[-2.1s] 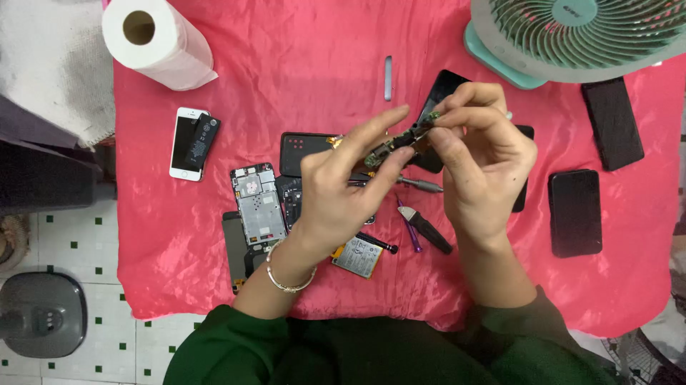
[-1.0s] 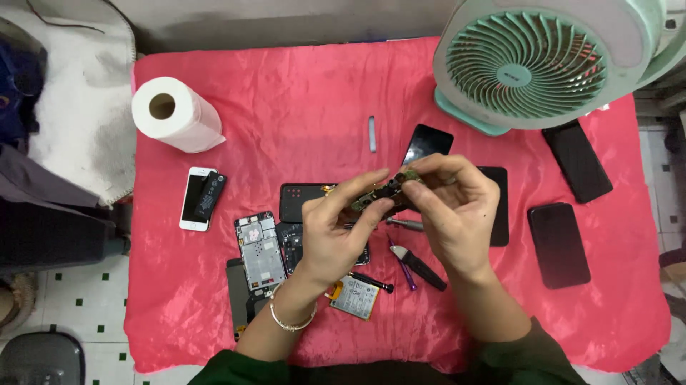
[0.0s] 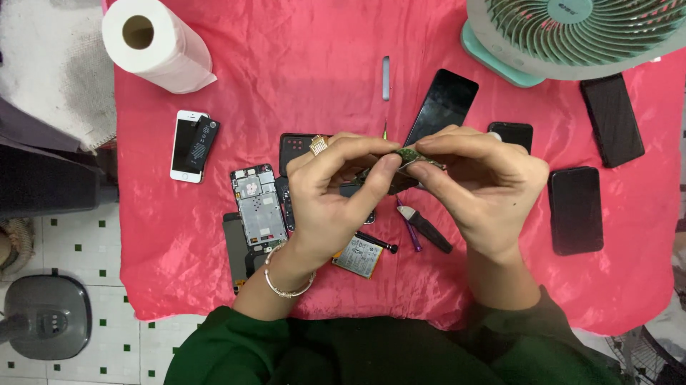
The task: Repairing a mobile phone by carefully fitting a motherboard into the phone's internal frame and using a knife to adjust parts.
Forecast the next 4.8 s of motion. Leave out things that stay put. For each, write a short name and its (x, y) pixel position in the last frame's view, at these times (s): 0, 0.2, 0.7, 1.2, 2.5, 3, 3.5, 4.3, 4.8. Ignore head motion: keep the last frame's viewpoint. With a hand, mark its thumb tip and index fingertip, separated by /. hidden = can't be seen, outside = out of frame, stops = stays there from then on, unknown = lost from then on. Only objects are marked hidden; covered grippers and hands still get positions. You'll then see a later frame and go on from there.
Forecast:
green phone motherboard: (399, 169) (399, 169) (406, 181) (412, 190) (419, 206) (405, 189) (383, 183) (372, 176) (362, 177)
left hand: (394, 158)/(394, 148) (394, 161)/(394, 151) (402, 173)/(399, 163) (404, 185)/(401, 175) (423, 209)/(414, 192) (409, 183)/(406, 158) (397, 172)/(400, 151) (382, 167)/(385, 153) (379, 171)/(378, 164)
right hand: (408, 165)/(426, 145) (407, 168)/(428, 148) (408, 177)/(432, 156) (413, 188)/(427, 177) (423, 203)/(431, 191) (427, 176)/(432, 176) (409, 163)/(409, 168) (413, 162)/(411, 157) (401, 174)/(404, 165)

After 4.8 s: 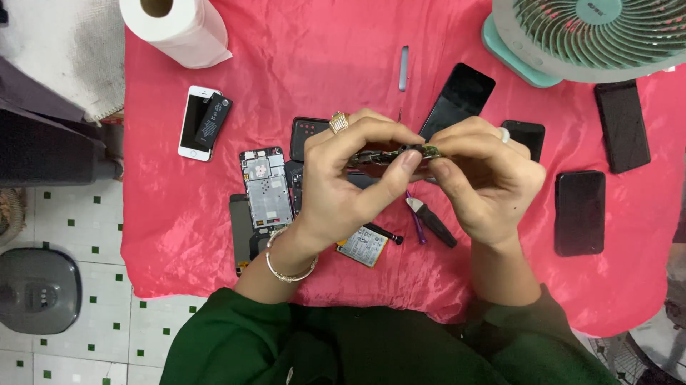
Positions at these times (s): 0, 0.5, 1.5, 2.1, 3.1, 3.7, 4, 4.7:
green phone motherboard: (394, 157) (396, 158) (409, 158) (403, 151) (423, 168) stops
left hand: (416, 150)/(415, 144) (417, 151)/(417, 144) (417, 146)/(416, 136) (414, 137)/(403, 144) (417, 153)/(424, 146) (423, 158)/(429, 148) stops
right hand: (432, 157)/(434, 150) (432, 157)/(432, 148) (436, 153)/(444, 125) (428, 153)/(433, 127) (447, 158)/(438, 145) (444, 154)/(441, 156) (444, 155)/(443, 157) (443, 159)/(442, 167)

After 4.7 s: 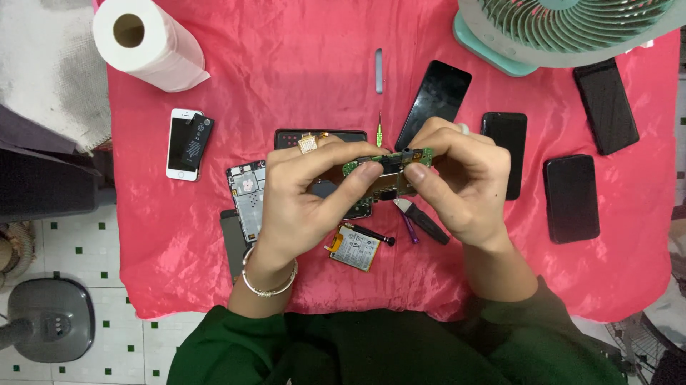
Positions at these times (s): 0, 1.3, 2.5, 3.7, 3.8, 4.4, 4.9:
green phone motherboard: (388, 175) (374, 194) (394, 179) (385, 172) (382, 161) (367, 153) (368, 151)
left hand: (379, 163)/(386, 152) (393, 211)/(407, 203) (386, 194)/(379, 148) (389, 176)/(386, 157) (388, 173)/(380, 144) (208, 137)/(207, 139) (204, 175)/(185, 165)
right hand: (402, 163)/(405, 171) (412, 206)/(405, 183) (422, 183)/(426, 170) (396, 167)/(403, 155) (397, 148)/(402, 147) (373, 146)/(383, 150) (378, 141)/(386, 142)

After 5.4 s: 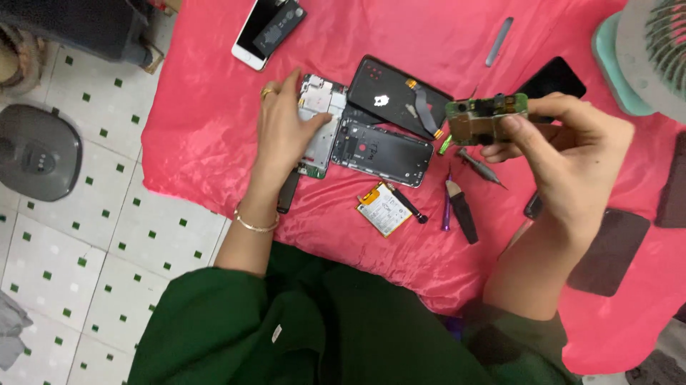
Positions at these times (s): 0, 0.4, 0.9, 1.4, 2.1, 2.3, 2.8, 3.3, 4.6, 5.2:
green phone motherboard: (486, 121) (484, 123) (483, 106) (472, 128) (519, 132) (555, 126) (625, 135) (641, 117) (637, 104) (580, 112)
grey phone internal frame: (318, 126) (317, 113) (419, 112) (417, 106) (516, 140) (567, 163) outside outside outside (649, 126)
left hand: (331, 116)/(296, 67) (311, 98)/(298, 73) (383, 115)/(368, 71) (384, 120)/(366, 74) (466, 134)/(476, 80) (509, 153)/(537, 75) (616, 168)/outside (611, 142)/(680, 65) (628, 121)/(676, 67) (631, 128)/(629, 86)
right hand: (506, 117)/(516, 117) (507, 117)/(514, 121) (507, 112)/(508, 119) (504, 129)/(501, 126) (563, 135)/(561, 127) (601, 133)/(601, 119) outside/(675, 125) (666, 125)/(677, 123) (649, 118)/outside (611, 120)/(657, 111)

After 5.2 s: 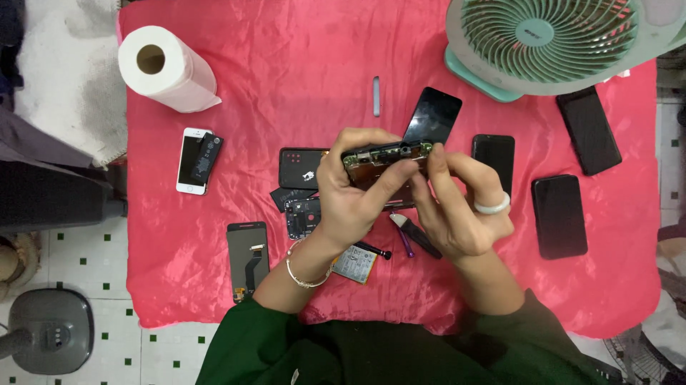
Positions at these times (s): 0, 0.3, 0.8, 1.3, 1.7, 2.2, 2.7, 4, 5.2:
green phone motherboard: (386, 163) (381, 150) (379, 152) (376, 183) (377, 181) (375, 171) (371, 166) (383, 164) (384, 162)
grey phone internal frame: (389, 178) (384, 179) (382, 178) (378, 183) (380, 194) (381, 199) (379, 199) (395, 184) (392, 185)
left hand: (418, 162)/(398, 138) (404, 148)/(390, 128) (403, 149)/(392, 129) (406, 191)/(397, 172) (401, 185)/(398, 169) (407, 166)/(405, 149) (395, 150)/(399, 136) (417, 170)/(400, 148) (418, 171)/(402, 146)
right hand: (416, 155)/(430, 144) (414, 153)/(429, 134) (408, 155)/(418, 146) (404, 188)/(416, 173) (408, 192)/(419, 178) (408, 179)/(414, 179) (402, 193)/(412, 203) (433, 166)/(442, 171) (430, 176)/(424, 171)

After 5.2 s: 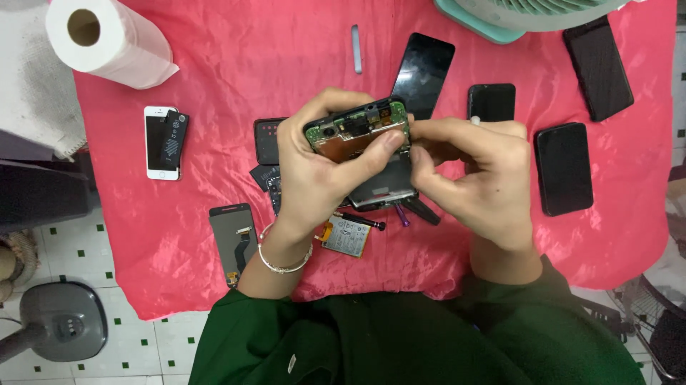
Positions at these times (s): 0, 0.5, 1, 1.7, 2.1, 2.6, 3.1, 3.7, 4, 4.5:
green phone motherboard: (359, 130) (353, 126) (354, 127) (346, 125) (333, 105) (371, 81) (363, 80) (323, 139) (327, 153) (341, 162)
grey phone internal frame: (371, 158) (361, 158) (370, 152) (364, 156) (353, 141) (373, 129) (365, 135) (345, 164) (346, 157) (374, 164)
left hand: (400, 139)/(379, 110) (394, 133)/(379, 108) (390, 137)/(376, 112) (395, 134)/(393, 124) (355, 100)/(373, 94) (368, 127)/(344, 93) (350, 128)/(337, 88) (350, 143)/(324, 104) (363, 160)/(360, 139) (374, 164)/(376, 152)
right hand: (417, 143)/(409, 137) (408, 152)/(402, 146) (410, 144)/(407, 128) (393, 146)/(398, 133) (393, 140)/(390, 116) (419, 124)/(420, 110) (416, 125)/(407, 110) (393, 157)/(391, 137) (395, 152)/(386, 139) (408, 154)/(406, 144)

